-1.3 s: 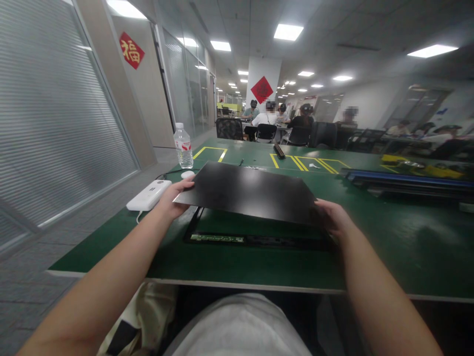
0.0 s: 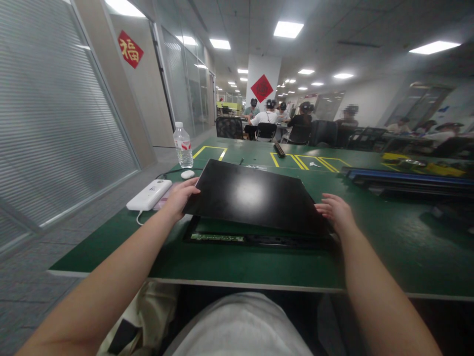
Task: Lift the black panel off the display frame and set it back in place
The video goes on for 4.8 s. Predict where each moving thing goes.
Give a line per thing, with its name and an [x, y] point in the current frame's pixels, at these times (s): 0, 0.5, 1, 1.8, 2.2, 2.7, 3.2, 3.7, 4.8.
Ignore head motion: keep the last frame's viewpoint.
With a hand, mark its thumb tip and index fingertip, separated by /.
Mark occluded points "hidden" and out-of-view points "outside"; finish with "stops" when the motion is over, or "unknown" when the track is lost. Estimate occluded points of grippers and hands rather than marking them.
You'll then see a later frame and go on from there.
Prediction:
black flat display panel: [250, 195] [256, 200] [255, 202] [256, 202] [256, 203] [256, 203] [257, 204] [258, 203] [258, 207]
left hand: [201, 192]/[206, 179] [207, 200]/[208, 188] [206, 201]/[205, 191] [208, 203]/[207, 192] [209, 204]/[209, 194] [210, 204]/[209, 194] [209, 204]/[209, 195] [212, 203]/[211, 194] [211, 207]/[210, 202]
right hand: [321, 202]/[321, 196] [322, 203]/[322, 200] [321, 203]/[321, 201] [322, 204]/[321, 202] [319, 205]/[320, 202] [320, 206]/[318, 203] stops

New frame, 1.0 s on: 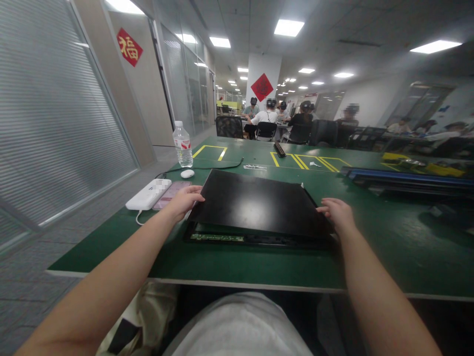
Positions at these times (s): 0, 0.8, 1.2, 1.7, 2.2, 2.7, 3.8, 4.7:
left hand: [206, 201]/[205, 190] [208, 202]/[207, 192] [209, 204]/[208, 194] [210, 203]/[209, 193] [209, 204]/[209, 194] [212, 202]/[211, 193] [211, 206]/[210, 202] [210, 208]/[209, 204]

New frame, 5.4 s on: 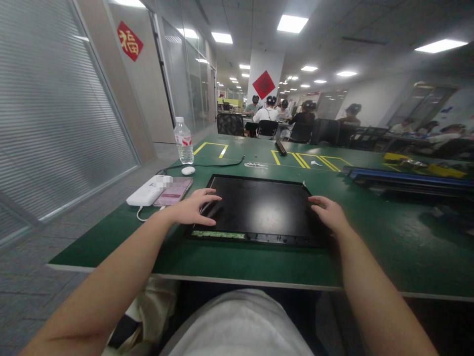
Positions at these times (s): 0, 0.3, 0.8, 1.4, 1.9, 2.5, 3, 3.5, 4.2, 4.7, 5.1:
left hand: [214, 224]/[221, 200] [210, 229]/[223, 204] [211, 226]/[227, 203] [206, 201]/[209, 196] [202, 204]/[212, 198] [203, 202]/[211, 198] [203, 202]/[213, 190] [207, 195]/[209, 182] [215, 199]/[214, 186] stops
right hand: [313, 207]/[308, 200] [317, 207]/[311, 201] [318, 211]/[313, 207] stops

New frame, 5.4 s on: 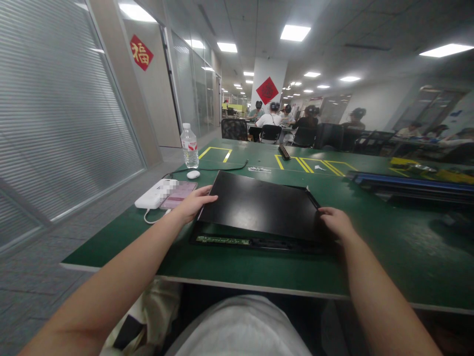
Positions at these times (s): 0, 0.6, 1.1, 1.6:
black flat display panel: [261, 205] [261, 200] [261, 190] [267, 193]
left hand: [220, 199]/[220, 187] [221, 195]/[223, 177] [210, 187]/[214, 174] [210, 188]/[215, 177]
right hand: [323, 217]/[317, 211] [321, 209]/[318, 209] [326, 198]/[320, 196] [330, 201]/[323, 204]

